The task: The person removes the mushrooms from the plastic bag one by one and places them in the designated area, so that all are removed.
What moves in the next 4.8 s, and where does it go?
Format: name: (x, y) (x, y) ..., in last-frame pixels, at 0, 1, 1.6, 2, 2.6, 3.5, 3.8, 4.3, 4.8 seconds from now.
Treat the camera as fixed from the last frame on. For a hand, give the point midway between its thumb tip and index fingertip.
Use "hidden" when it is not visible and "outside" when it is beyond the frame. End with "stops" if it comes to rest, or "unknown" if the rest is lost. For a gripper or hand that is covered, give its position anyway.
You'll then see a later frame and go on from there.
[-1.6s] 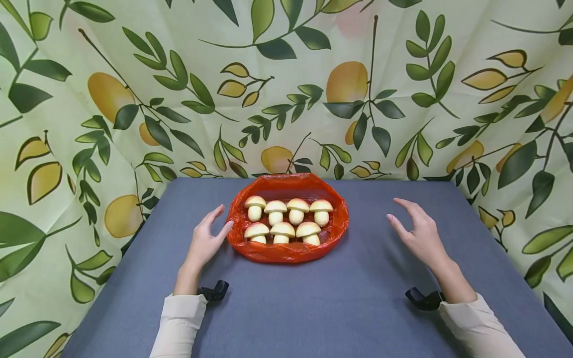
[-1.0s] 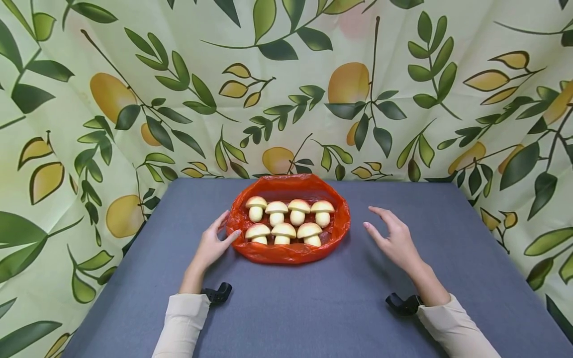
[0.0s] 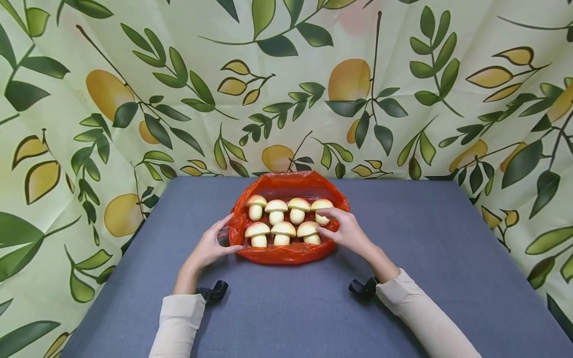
cream mushroom with reddish cap: (309, 232) (309, 232) (313, 232) (319, 225) (329, 219) (354, 211) (363, 208) (369, 206) (370, 206)
right hand: (320, 223) (311, 231) (316, 231) (322, 221) (332, 214) (360, 205) (368, 202) (376, 200) (376, 201)

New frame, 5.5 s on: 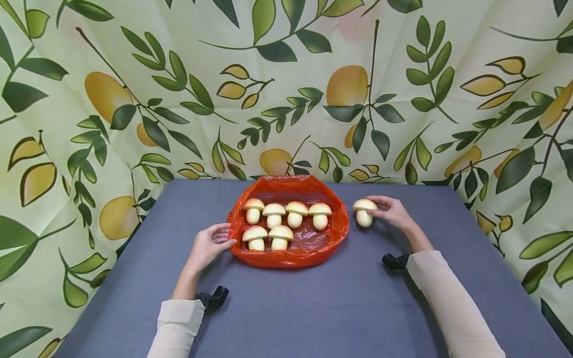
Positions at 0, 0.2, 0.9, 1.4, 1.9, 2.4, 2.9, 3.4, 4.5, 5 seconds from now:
right hand: (370, 205) (369, 205) (369, 204) (370, 205) (374, 205) (379, 207) (376, 212) (362, 219) (316, 234) (297, 233)

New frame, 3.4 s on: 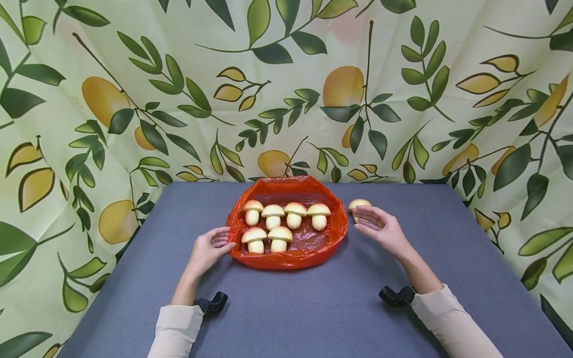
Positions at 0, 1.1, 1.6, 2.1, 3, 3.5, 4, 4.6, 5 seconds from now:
cream mushroom with reddish cap: (279, 239) (279, 239) (279, 239) (279, 239) (280, 238) (280, 237) (282, 233) (286, 230) (291, 227)
right hand: (360, 219) (315, 234) (296, 234) (287, 231) (283, 237) (283, 234) (286, 227) (291, 224) (298, 221)

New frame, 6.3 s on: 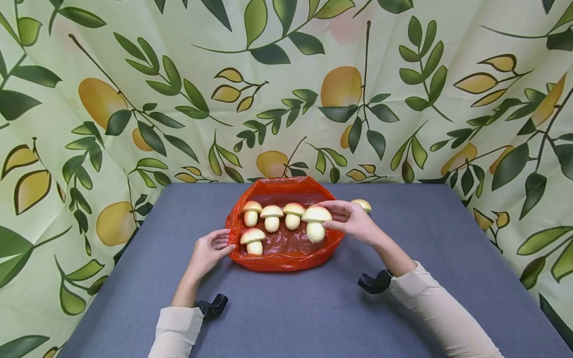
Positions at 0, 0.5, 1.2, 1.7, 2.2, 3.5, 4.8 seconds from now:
cream mushroom with reddish cap: (316, 222) (329, 218) (350, 211) (362, 206) (374, 203) (386, 208) (385, 214)
right hand: (323, 216) (337, 212) (359, 206) (372, 200) (384, 198) (397, 203) (394, 208)

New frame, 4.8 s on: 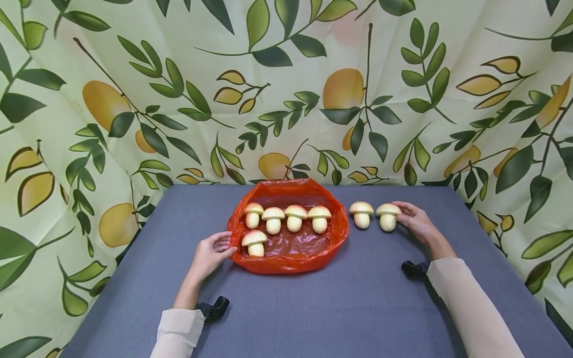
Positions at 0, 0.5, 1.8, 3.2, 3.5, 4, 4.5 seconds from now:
right hand: (396, 211) (393, 210) (395, 209) (406, 210) (397, 213) (374, 225) (359, 233)

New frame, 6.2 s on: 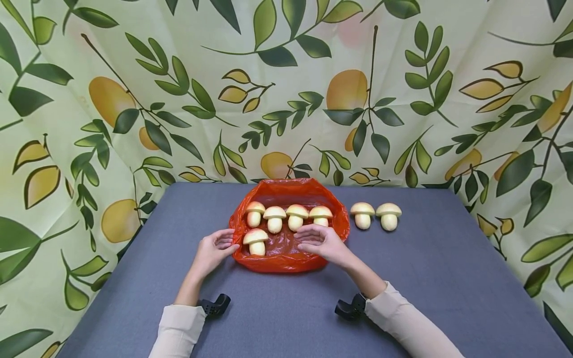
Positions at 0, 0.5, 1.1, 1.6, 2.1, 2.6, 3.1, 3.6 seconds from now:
right hand: (299, 242) (284, 243) (270, 239) (262, 236) (258, 238) (257, 239) (258, 238) (261, 233)

